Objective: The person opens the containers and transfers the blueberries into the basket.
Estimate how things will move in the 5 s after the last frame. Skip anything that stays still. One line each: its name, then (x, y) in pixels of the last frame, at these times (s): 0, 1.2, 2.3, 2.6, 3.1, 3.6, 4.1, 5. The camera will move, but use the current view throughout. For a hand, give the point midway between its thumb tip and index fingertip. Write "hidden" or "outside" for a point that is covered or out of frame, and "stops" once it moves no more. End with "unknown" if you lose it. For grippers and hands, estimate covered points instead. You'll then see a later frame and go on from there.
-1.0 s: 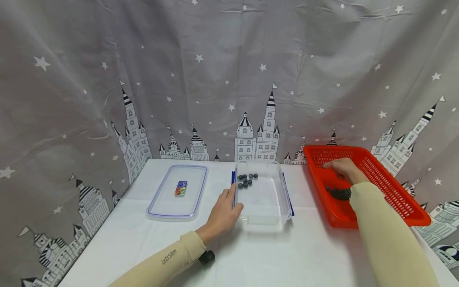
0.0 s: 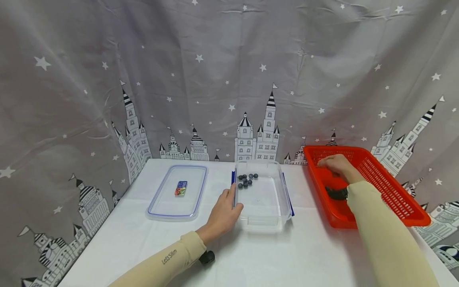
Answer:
right hand: (309, 164) (274, 149) (242, 163) (239, 166) (243, 174) (246, 177) (246, 181) (244, 183)

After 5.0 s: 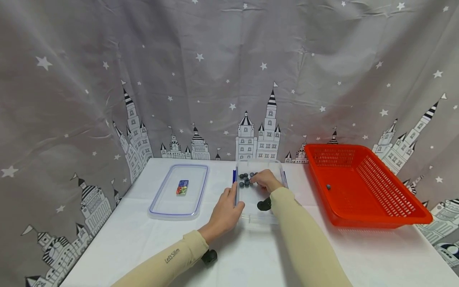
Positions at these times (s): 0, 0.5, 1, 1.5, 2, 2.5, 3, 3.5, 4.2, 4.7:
blueberry: (251, 182) (251, 182) (251, 182) (247, 176) (249, 168) (261, 155) (289, 147) (316, 154) (333, 171) (327, 183)
right hand: (245, 181) (245, 182) (244, 181) (240, 175) (242, 167) (253, 154) (281, 148) (307, 153) (327, 172) (312, 164)

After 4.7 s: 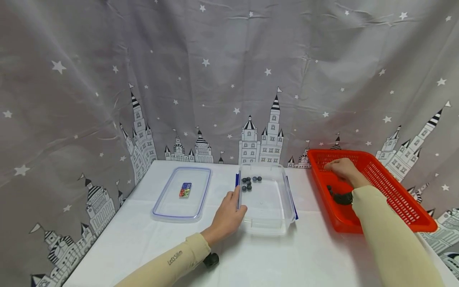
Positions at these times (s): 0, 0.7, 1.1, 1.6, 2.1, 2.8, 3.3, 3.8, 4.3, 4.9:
blueberry: (250, 188) (250, 188) (250, 188) (250, 188) (250, 188) (250, 188) (250, 189) (251, 189) (252, 182) (257, 165)
right hand: (315, 168) (275, 161) (258, 164) (246, 171) (245, 178) (245, 186) (243, 189) (243, 188) (243, 181) (249, 165)

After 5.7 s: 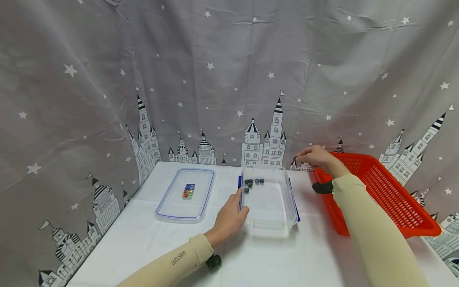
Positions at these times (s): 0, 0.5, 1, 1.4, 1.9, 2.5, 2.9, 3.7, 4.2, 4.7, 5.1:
blueberry: (296, 159) (318, 163) (330, 176) (335, 183) hidden hidden hidden hidden hidden hidden hidden
right hand: (287, 160) (309, 163) (321, 175) (326, 183) (318, 175) (293, 163) (275, 165) (247, 172) (240, 177) (239, 180) (241, 184)

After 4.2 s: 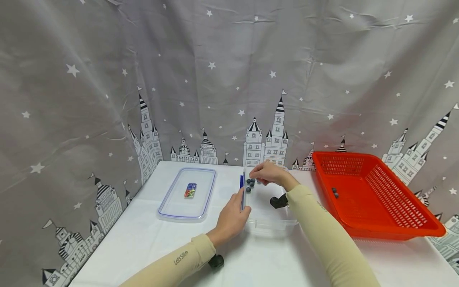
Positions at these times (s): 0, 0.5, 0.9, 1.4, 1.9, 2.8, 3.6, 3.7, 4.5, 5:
blueberry: (252, 185) (252, 185) (252, 185) (252, 185) (252, 185) (252, 186) (252, 185) (252, 184) (263, 171) (277, 159)
right hand: (241, 177) (241, 180) (243, 184) (245, 188) (245, 189) (246, 189) (245, 188) (246, 187) (256, 172) (269, 161)

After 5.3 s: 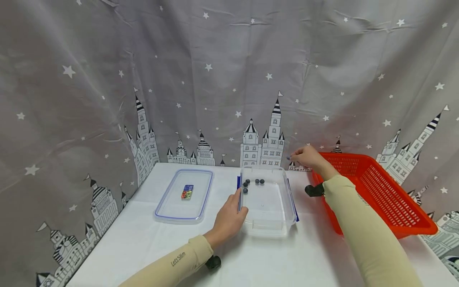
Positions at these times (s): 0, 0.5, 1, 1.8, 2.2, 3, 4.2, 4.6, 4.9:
blueberry: (288, 158) (315, 163) (329, 173) hidden hidden hidden hidden hidden hidden
right hand: (281, 159) (306, 164) (323, 177) (308, 169) (296, 165) (265, 167) (245, 178) (247, 180) (249, 184)

